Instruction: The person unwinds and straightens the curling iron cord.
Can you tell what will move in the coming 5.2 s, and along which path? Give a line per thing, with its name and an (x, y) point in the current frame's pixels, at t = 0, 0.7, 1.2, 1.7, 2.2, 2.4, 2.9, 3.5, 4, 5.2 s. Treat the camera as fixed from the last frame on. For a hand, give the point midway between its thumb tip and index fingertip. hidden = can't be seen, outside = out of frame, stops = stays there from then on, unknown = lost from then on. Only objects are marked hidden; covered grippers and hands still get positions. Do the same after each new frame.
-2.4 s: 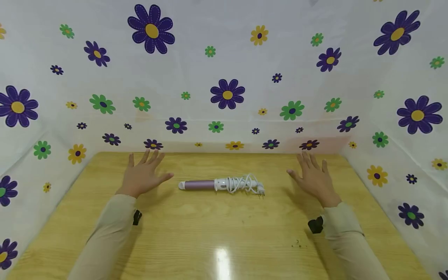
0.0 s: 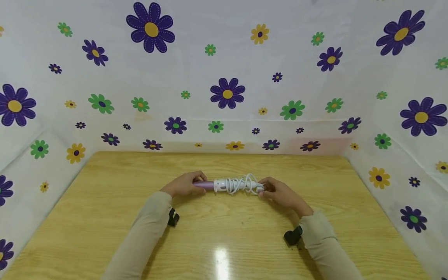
purple and white curling iron with cord: (221, 186) (220, 186) (219, 187) (219, 190) (218, 193) (215, 192) (207, 188) (208, 191) (208, 192) (202, 189)
left hand: (209, 185) (209, 186) (207, 187) (207, 189) (205, 191) (202, 191) (195, 189) (196, 192) (196, 192) (191, 190)
right hand: (259, 187) (257, 186) (254, 184) (252, 185) (256, 184) (258, 186) (267, 195) (267, 195) (251, 187) (254, 186)

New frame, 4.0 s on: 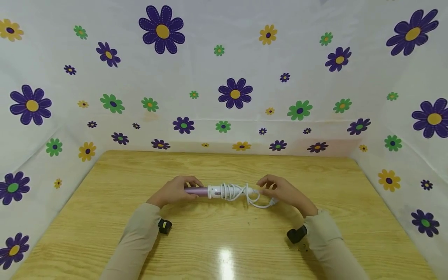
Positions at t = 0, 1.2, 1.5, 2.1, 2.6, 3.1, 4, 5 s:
purple and white curling iron with cord: (215, 191) (209, 189) (207, 184) (208, 186) (208, 190) (204, 188) stops
left hand: (203, 191) (198, 189) (195, 185) (196, 186) (196, 190) (193, 189) stops
right hand: (258, 187) (260, 186) (264, 187) (263, 180) (273, 174) (285, 181) (273, 175) (255, 191)

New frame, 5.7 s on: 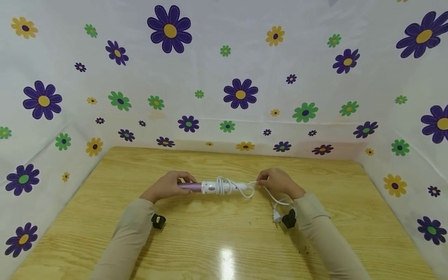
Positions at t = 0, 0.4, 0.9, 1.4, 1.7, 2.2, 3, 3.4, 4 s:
right hand: (257, 182) (267, 176) (277, 189) (275, 201) (273, 202) (258, 197) (237, 201) (243, 203) (252, 199)

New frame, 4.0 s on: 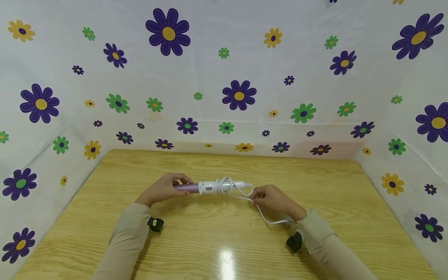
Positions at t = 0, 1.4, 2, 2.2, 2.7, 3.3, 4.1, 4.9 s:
right hand: (251, 200) (269, 188) (277, 203) (278, 205) (276, 204) (259, 190) (244, 196) (251, 187)

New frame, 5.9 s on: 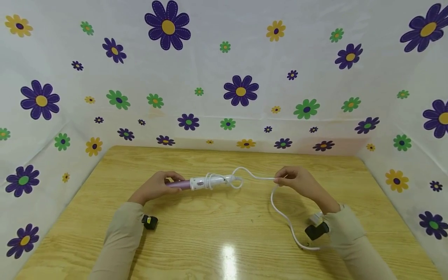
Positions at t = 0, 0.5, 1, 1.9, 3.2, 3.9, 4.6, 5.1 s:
right hand: (274, 179) (288, 188) (284, 195) (256, 177) (246, 191) (250, 180) (256, 176) (268, 188)

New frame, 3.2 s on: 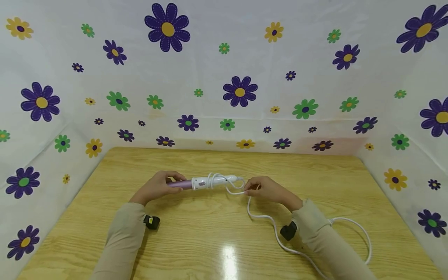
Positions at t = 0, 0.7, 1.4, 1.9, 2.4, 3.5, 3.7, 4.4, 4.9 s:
right hand: (246, 191) (250, 180) (256, 176) (268, 188) (273, 194) (253, 179) (247, 179) (236, 188) (242, 194)

